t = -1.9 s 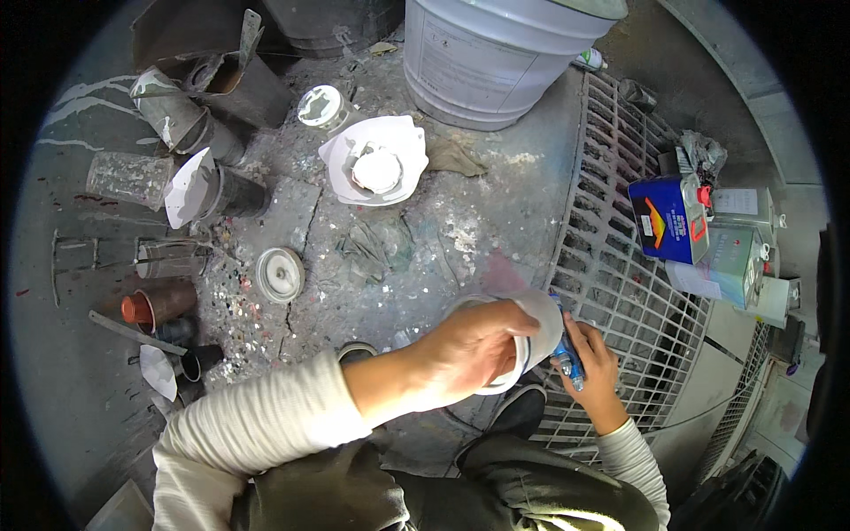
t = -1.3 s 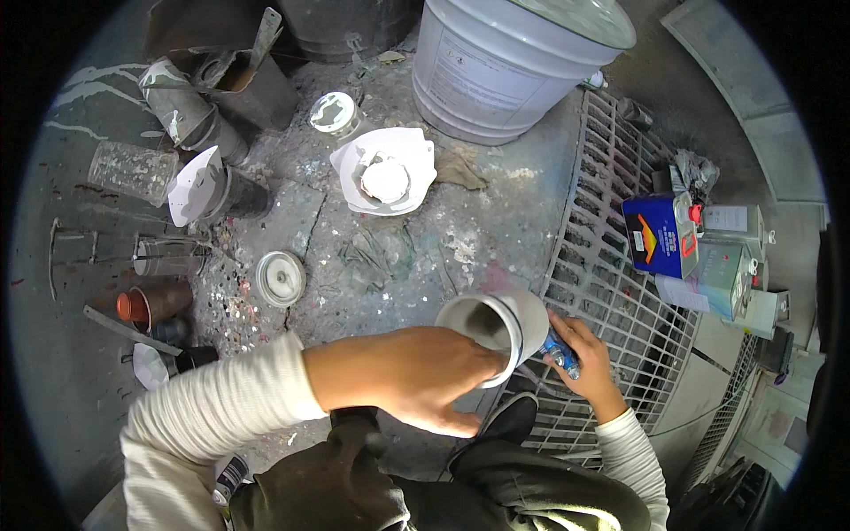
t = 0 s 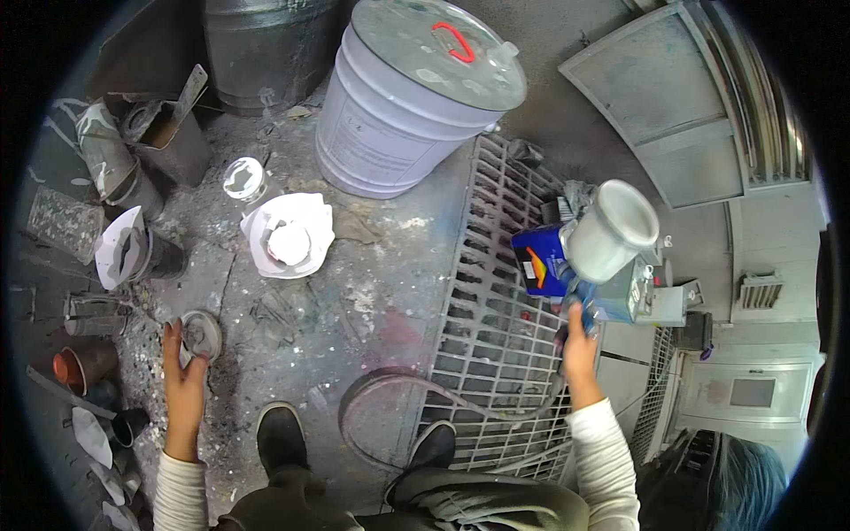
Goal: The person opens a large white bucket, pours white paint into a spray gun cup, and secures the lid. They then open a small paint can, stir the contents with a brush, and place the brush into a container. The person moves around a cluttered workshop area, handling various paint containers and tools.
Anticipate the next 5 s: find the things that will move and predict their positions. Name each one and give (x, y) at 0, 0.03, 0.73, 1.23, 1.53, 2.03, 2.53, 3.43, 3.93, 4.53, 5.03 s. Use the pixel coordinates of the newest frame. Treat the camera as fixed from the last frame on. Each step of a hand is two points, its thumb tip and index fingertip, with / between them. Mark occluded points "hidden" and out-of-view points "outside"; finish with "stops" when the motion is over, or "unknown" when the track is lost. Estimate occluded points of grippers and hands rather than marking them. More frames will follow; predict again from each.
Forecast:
blue spray gun with white cup: (592, 255) (604, 247) (647, 229) (646, 239) (644, 240) (511, 328) (463, 347) (405, 419) (435, 423) stops
gray air hose: (398, 380) (399, 376) (416, 356) (420, 358) (417, 358) (391, 387) (361, 397) (389, 380) (380, 383) (369, 386) (367, 384)
left hand: (198, 358)/(177, 322) (205, 359)/(183, 323) (195, 363)/(182, 334) (206, 356)/(198, 328) (213, 357)/(206, 330) (250, 363)/(250, 339) (247, 332)/(289, 366) (353, 464)/(343, 450) (365, 474)/(362, 472) stops
right hand: (562, 312)/(556, 311) (579, 296)/(570, 300) (625, 250)/(614, 262) (621, 263)/(613, 271) (618, 267)/(608, 275) (506, 366)/(508, 343) (480, 378)/(482, 341) (450, 425)/(434, 395) (463, 431)/(446, 402) stops

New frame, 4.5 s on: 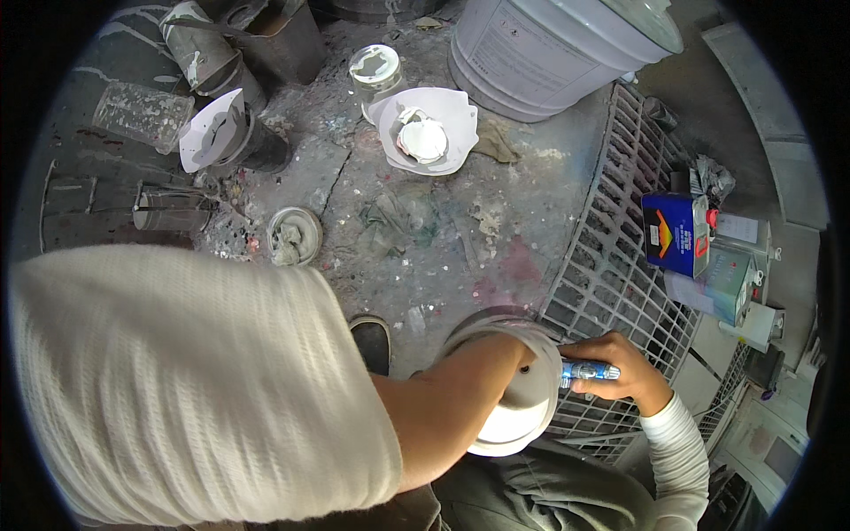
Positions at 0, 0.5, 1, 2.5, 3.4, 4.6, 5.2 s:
blue spray gun with white cup: (538, 378) (545, 378) (545, 377) outside outside (720, 223) (717, 221)
gray air hose: (489, 315) (490, 312) (495, 310) (537, 292) (701, 362) (490, 278) (489, 278)
left hand: (467, 420)/(462, 415) (468, 424)/(464, 415) (474, 434)/(467, 415) (477, 251)/(470, 276) (577, 388)/(585, 378) (599, 312)/(603, 310) (602, 314)/(604, 317)
right hand: (568, 394)/(557, 355) (573, 391)/(561, 348) (573, 392)/(562, 351) (572, 39)/(615, 79) unknown

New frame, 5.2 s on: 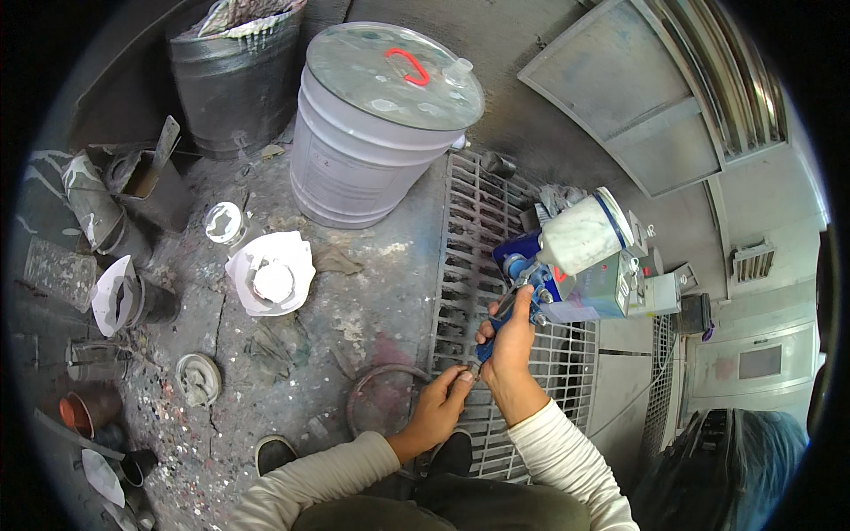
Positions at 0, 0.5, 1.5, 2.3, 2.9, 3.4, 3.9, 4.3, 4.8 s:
blue spray gun with white cup: (555, 252) (508, 204) (405, 314) (386, 385) (332, 472) (324, 418) (342, 383) (357, 387) (395, 380)
gray air hose: (375, 372) (383, 373) (441, 340) stops
left hand: (469, 376)/(476, 375) (455, 359)/(472, 372) (409, 374)/(399, 368) (313, 421)/(294, 381) (303, 474)/(297, 448) (313, 472)/(305, 427) (300, 395)/(328, 391) (319, 403)/(338, 387) (343, 397)/(361, 395)
right hand: (532, 286)/(500, 299) (498, 246)/(461, 262) (429, 372)/(439, 331) (380, 422)/(362, 385) (355, 473)/(329, 444) (362, 451)/(344, 436) (380, 421)/(381, 429) (390, 426)/(381, 419) (417, 422)/(407, 419)

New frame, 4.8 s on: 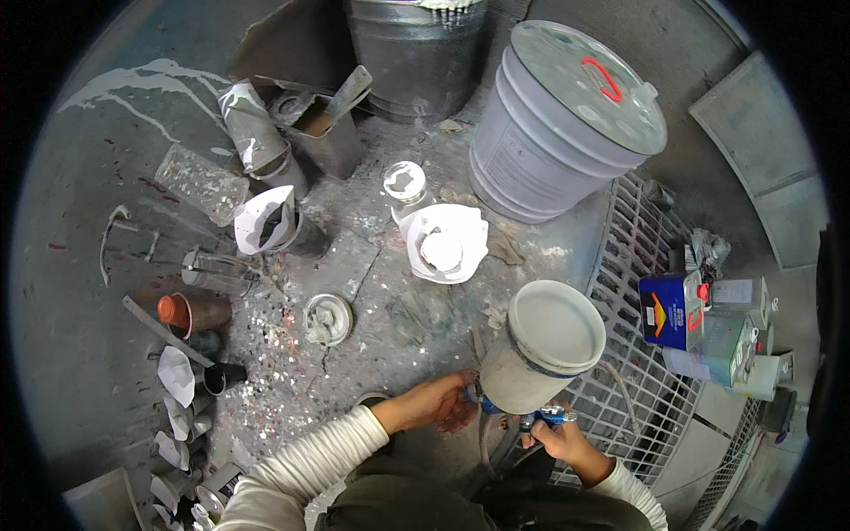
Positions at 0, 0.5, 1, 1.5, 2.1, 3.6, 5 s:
blue spray gun with white cup: (523, 377) (546, 372) (653, 321) (606, 408) (592, 407) (623, 364) (187, 309)
large white bucket with red handle: (560, 125) (560, 125) (581, 129) (625, 252) (625, 250) (555, 110) (537, 119)
left hand: (469, 378)/(483, 382) (548, 317)/(558, 260) (558, 50)/(534, 33) (645, 334)/(674, 329) (644, 333)/(664, 333) (513, 47)/(496, 41) (353, 391)/(346, 375)
right hand: (529, 424)/(519, 418) (548, 416)/(556, 395) (639, 373)/(644, 362) (592, 448)/(601, 440) (574, 450)/(584, 440) (592, 389)/(609, 368) (298, 353)/(284, 305)

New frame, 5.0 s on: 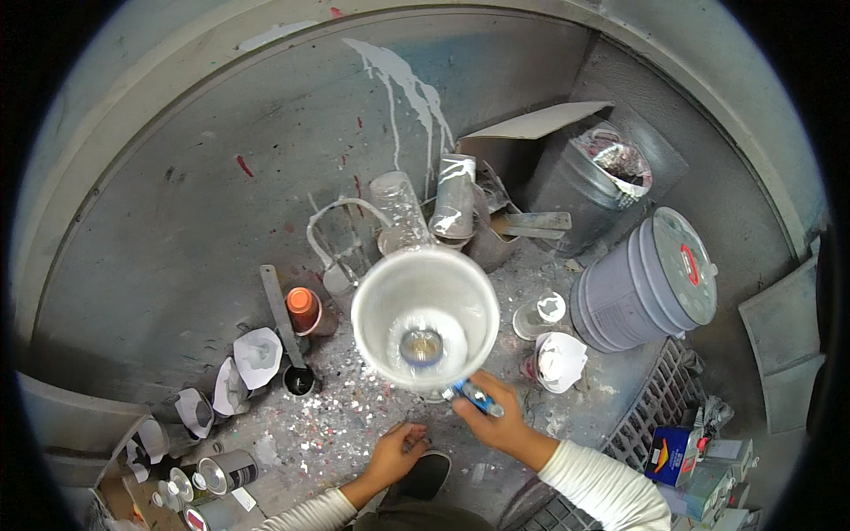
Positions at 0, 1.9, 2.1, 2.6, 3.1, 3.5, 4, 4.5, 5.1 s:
blue spray gun with white cup: (430, 342) (435, 284) stops
round spray cup lid: hidden (580, 462) (580, 469) (577, 467) (576, 468) (580, 466) (572, 464) (565, 455) (567, 445)
left hand: (424, 444)/(423, 429) (586, 467)/(606, 459) (592, 463)/(609, 454) (592, 492)/(607, 486) (584, 478)/(602, 467) (577, 482)/(593, 472) (582, 475)/(599, 459) (575, 472)/(594, 458) (579, 464)/(592, 453)
right hand: (451, 403)/(455, 364) (641, 449)/(597, 423) (637, 457)/(598, 435) (629, 457)/(592, 438) (625, 455)/(590, 443) (630, 456)/(601, 434) (621, 454)/(589, 435) (619, 447)/(584, 428) (618, 439)/(586, 419)

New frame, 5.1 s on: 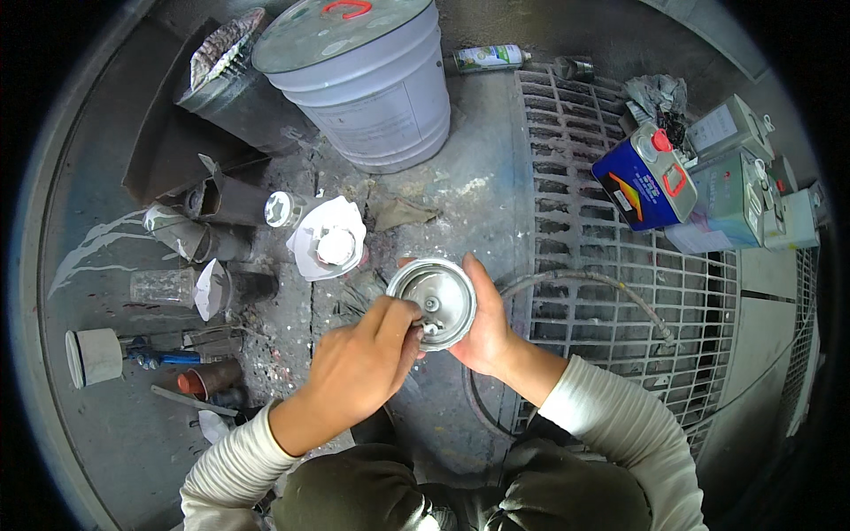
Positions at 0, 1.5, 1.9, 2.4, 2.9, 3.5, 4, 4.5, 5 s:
round spray cup lid: (432, 304) (438, 309) (430, 298) (421, 295) (428, 307) (432, 314) (398, 343) (342, 342) (382, 326)
small gray rag: (428, 324) (425, 312) (415, 303) (402, 293) (412, 311) hidden hidden hidden hidden
gray paint-stained brush: hidden hidden hidden hidden hidden hidden hidden (464, 296) (404, 339)
left hand: (409, 338)/(416, 312) (410, 311)/(412, 290) (369, 301)/(384, 280) (383, 304)/(399, 273) (387, 307)/(401, 291) (322, 343)/(319, 318) (356, 342)/(379, 337) (301, 339)/(324, 326) (334, 303)/(377, 294)
right hand: (472, 252)/(401, 268) (466, 242)/(398, 278) (441, 240)/(387, 275) (445, 236)/(394, 269) (442, 245)/(394, 276) (446, 268)/(412, 296) (413, 305)/(415, 319) (456, 303)/(463, 285) (412, 356)/(423, 339)

